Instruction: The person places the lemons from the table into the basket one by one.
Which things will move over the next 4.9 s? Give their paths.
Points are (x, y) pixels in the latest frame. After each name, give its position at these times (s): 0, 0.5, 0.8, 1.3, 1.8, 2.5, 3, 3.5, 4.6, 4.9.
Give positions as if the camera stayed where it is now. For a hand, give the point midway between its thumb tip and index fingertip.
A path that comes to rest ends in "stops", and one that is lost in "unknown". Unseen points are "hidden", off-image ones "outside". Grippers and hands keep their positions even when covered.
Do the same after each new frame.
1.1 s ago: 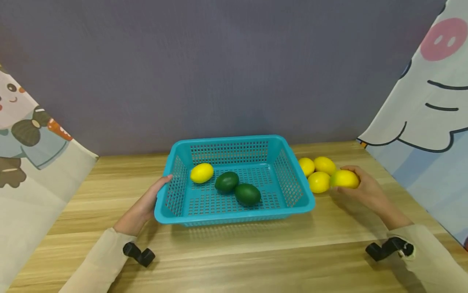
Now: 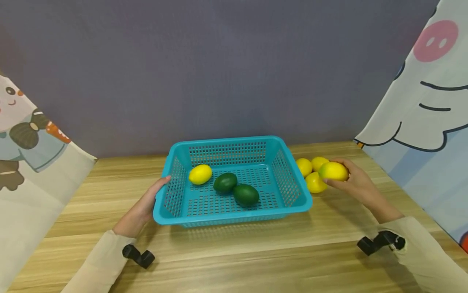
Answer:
yellow lemon: (333, 173) (327, 168) (322, 165) (310, 161) (302, 154) (283, 140) (265, 136) (254, 138) (248, 155) (249, 160)
right hand: (332, 170) (326, 166) (321, 163) (310, 159) (301, 153) (280, 140) (261, 136) (251, 139) (243, 155) (246, 160)

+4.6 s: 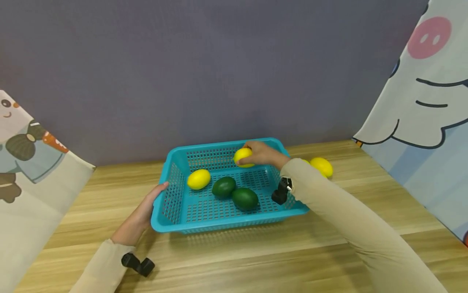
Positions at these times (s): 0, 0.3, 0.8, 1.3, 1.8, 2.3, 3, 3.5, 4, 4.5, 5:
yellow lemon: (245, 158) (246, 163) (248, 170) (249, 174) (249, 175) stops
right hand: (241, 158) (243, 163) (245, 172) (245, 175) (244, 175) (244, 177) (242, 174) (241, 169) (244, 162) (254, 157) (268, 152)

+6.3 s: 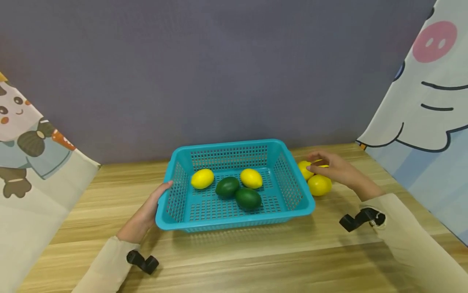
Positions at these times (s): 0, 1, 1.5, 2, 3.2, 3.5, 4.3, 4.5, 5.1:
yellow lemon: (320, 185) (320, 185) (320, 185) (317, 185) (318, 184) (319, 181) (323, 170) (323, 168) (318, 158)
right hand: (310, 163) (320, 175) (319, 179) (318, 183) (318, 183) (320, 180) (323, 169) (324, 166) (319, 156)

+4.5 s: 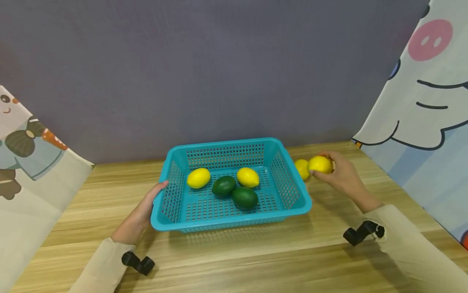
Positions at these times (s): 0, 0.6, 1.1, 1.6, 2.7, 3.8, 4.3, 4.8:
yellow lemon: (320, 166) (315, 157) (302, 152) (290, 155) (266, 177) (265, 196) stops
right hand: (321, 164) (315, 155) (303, 149) (288, 154) (261, 178) (260, 198) stops

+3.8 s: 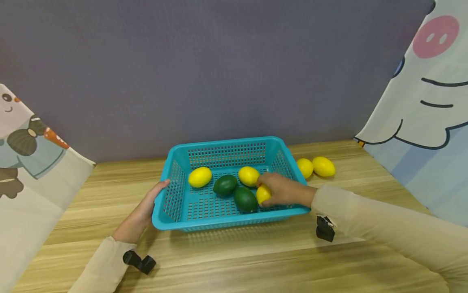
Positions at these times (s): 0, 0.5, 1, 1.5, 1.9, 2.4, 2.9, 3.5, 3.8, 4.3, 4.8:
right hand: (261, 198) (262, 200) (262, 200) (263, 194) (267, 180) (285, 164) (307, 158) (325, 152) (326, 155) (325, 157) (326, 159)

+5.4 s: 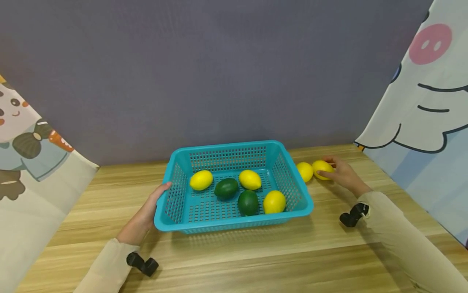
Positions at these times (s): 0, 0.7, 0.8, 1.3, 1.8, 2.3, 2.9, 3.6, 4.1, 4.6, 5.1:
yellow lemon: (323, 170) (323, 169) (323, 169) (326, 165) (327, 160) (324, 154) (315, 146) (293, 138) (273, 137) (257, 141) (242, 148)
right hand: (324, 165) (324, 166) (324, 166) (327, 161) (329, 157) (326, 150) (315, 142) (293, 136) (273, 134) (256, 138) (240, 146)

